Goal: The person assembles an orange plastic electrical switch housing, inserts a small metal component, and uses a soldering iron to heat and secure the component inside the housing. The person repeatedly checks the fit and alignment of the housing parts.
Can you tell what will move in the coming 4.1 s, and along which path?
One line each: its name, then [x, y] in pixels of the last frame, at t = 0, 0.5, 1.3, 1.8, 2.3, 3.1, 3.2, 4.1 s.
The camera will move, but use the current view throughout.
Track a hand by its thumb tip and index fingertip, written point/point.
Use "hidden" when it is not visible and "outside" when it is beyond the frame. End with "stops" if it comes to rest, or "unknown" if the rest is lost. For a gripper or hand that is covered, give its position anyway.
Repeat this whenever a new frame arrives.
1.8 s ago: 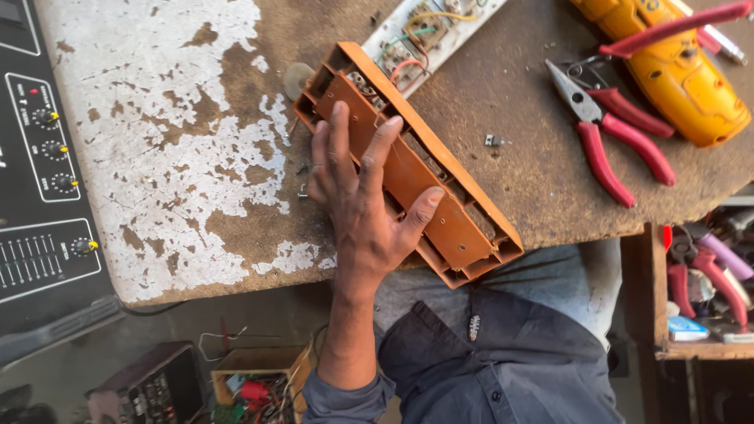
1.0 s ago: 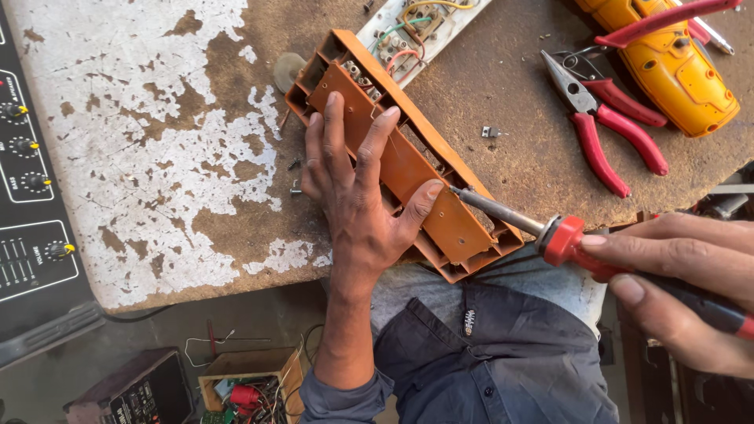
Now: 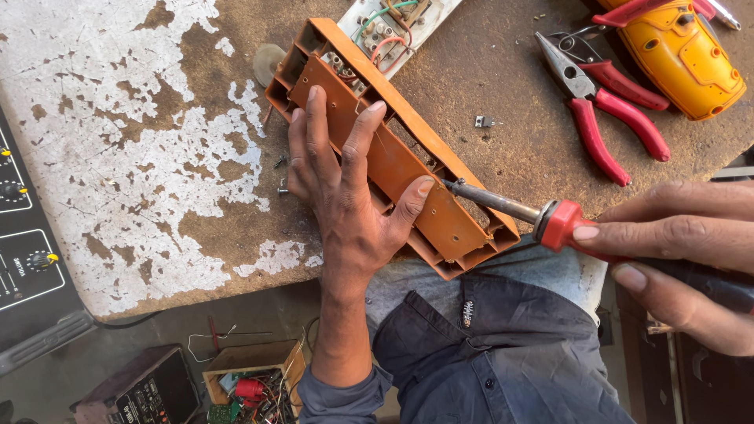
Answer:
red and black soldering iron: [575, 228] [606, 229] hidden hidden hidden hidden hidden hidden
right hand: [631, 265]/[580, 234] [648, 277]/[599, 236] outside unknown

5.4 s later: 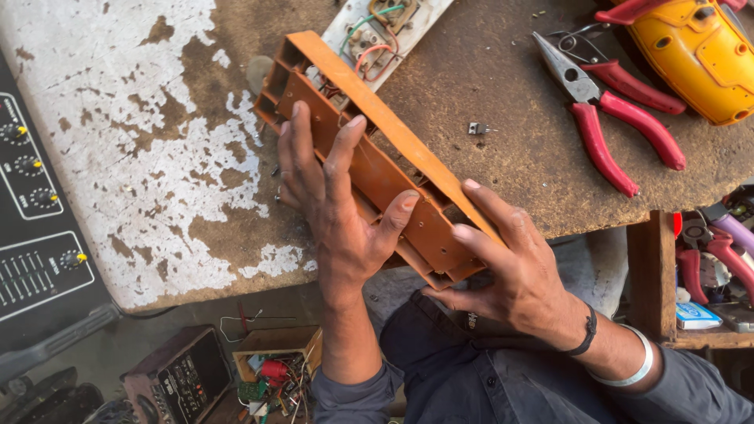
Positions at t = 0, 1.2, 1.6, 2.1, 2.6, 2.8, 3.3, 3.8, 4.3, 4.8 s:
orange plastic switch housing: [379, 164] [403, 177] [405, 186] [398, 181] [398, 169] [397, 168] stops
left hand: [416, 199]/[355, 131] [431, 190]/[377, 115] [448, 179]/[408, 69] [472, 118]/[441, 133] [480, 121]/[444, 129] [481, 121]/[444, 127] [480, 118]/[446, 125] [480, 119]/[448, 125] [481, 117]/[452, 123] [479, 111]/[459, 106]
right hand: [435, 295]/[456, 223] [449, 294]/[478, 217] [450, 297]/[481, 222] [457, 308]/[492, 211] [481, 237]/[482, 175] [482, 236]/[483, 174] [482, 235]/[485, 173] [483, 235]/[486, 173] [482, 238]/[483, 167] [448, 286]/[497, 189]

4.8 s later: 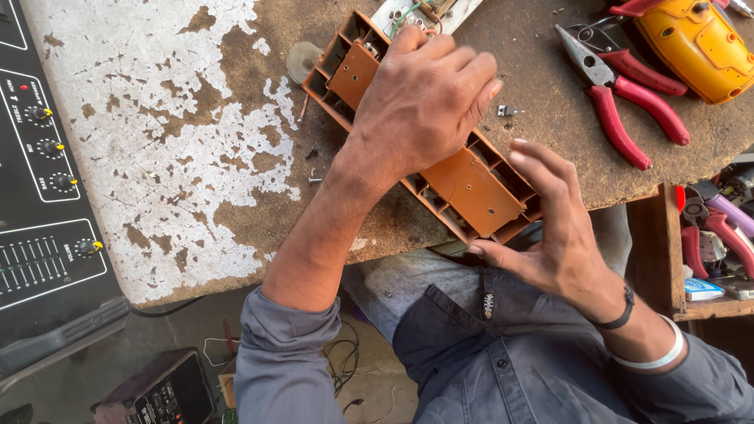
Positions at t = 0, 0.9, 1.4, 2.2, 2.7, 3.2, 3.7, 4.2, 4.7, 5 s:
left hand: [501, 84]/[479, 84] [345, 54]/[330, 66] [348, 66]/[323, 83] [341, 62]/[319, 80] [343, 70]/[321, 82] [346, 71]/[322, 85] [335, 77]/[317, 92] [339, 81]/[322, 91] [339, 79]/[326, 87] [346, 67]/[328, 72]
right hand: [471, 251]/[518, 153] [474, 237]/[513, 171] [476, 238]/[512, 175] [475, 231]/[511, 168] [476, 231]/[511, 162] [465, 253]/[491, 162] [473, 240]/[494, 163] stops

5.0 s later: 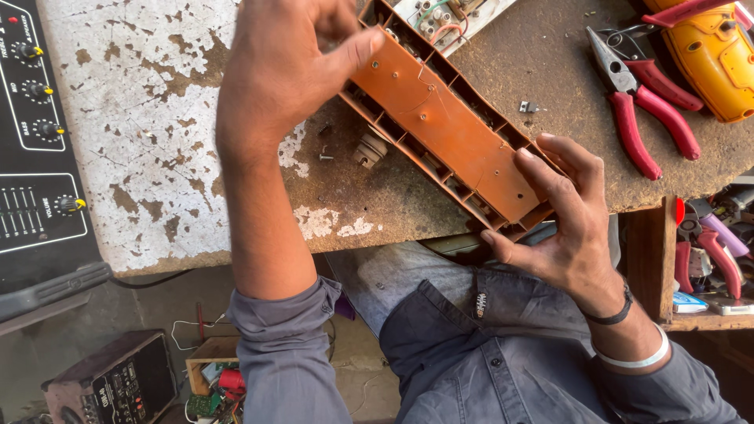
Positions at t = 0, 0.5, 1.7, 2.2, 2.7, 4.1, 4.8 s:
orange plastic switch housing: [449, 122] [451, 123] [447, 130] [444, 126] [452, 114] [469, 108] [464, 107]
left hand: [378, 37]/[357, 41] [429, 159]/[465, 100] [425, 150]/[457, 99] [444, 168]/[472, 106] [453, 149]/[476, 82] [445, 130]/[470, 73] [446, 134]/[470, 76]
right hand: [484, 235]/[523, 156] [486, 234]/[525, 157] [482, 236]/[521, 156] [486, 228]/[522, 154] [503, 206]/[539, 121] [504, 183]/[553, 105] [499, 181]/[525, 129]

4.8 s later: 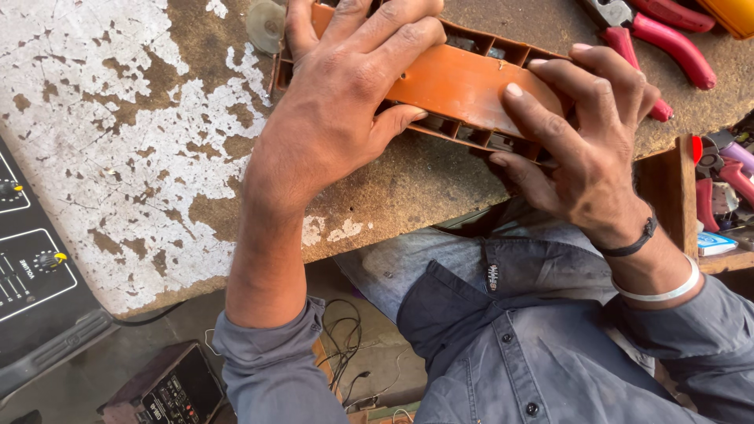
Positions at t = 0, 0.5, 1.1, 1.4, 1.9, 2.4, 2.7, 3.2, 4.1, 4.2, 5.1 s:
orange plastic switch housing: [434, 80] [434, 83] [450, 88] [451, 85] [449, 87] [457, 75] [453, 74] [449, 76] [443, 97] [439, 100] [435, 102]
left hand: [420, 114]/[432, 44] [415, 116]/[438, 41] [423, 120]/[448, 49] [425, 125]/[452, 52] [425, 129]/[450, 65] [416, 114]/[438, 42] [407, 109]/[431, 38] [401, 110]/[424, 42] [397, 101]/[366, 0] [366, 60]/outside [376, 105]/[361, 33]
right hand: [487, 156]/[508, 92] [487, 160]/[526, 84] [498, 177]/[540, 129] [505, 173]/[545, 137] [502, 182]/[540, 142] [534, 170]/[665, 90] [542, 169]/[682, 86] [561, 160]/[694, 81] [508, 173]/[593, 96] [512, 175]/[593, 102] [492, 207]/[558, 138]

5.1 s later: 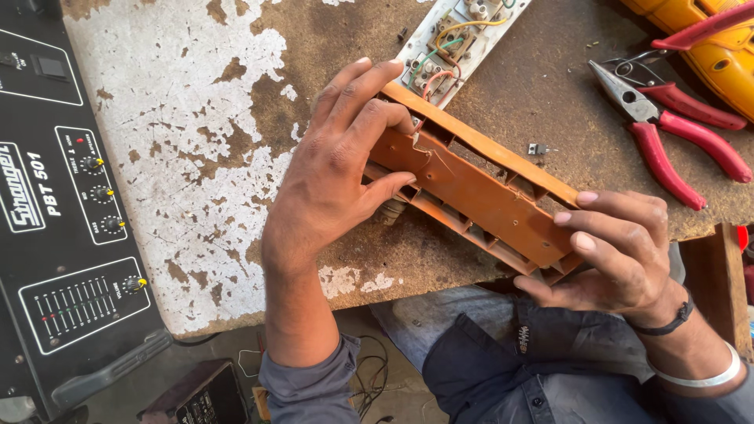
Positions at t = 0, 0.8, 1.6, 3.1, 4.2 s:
orange plastic switch housing: [467, 184] [468, 179] [471, 166] [465, 182] [465, 173]
left hand: [415, 180]/[405, 128] [416, 166]/[400, 111] [347, 92]/[352, 77] [394, 104]/[406, 91] [394, 92]/[394, 98]
right hand: [518, 278]/[577, 229] [533, 245]/[584, 192] [539, 231]/[588, 178] [519, 290]/[529, 235] [513, 270]/[533, 218]

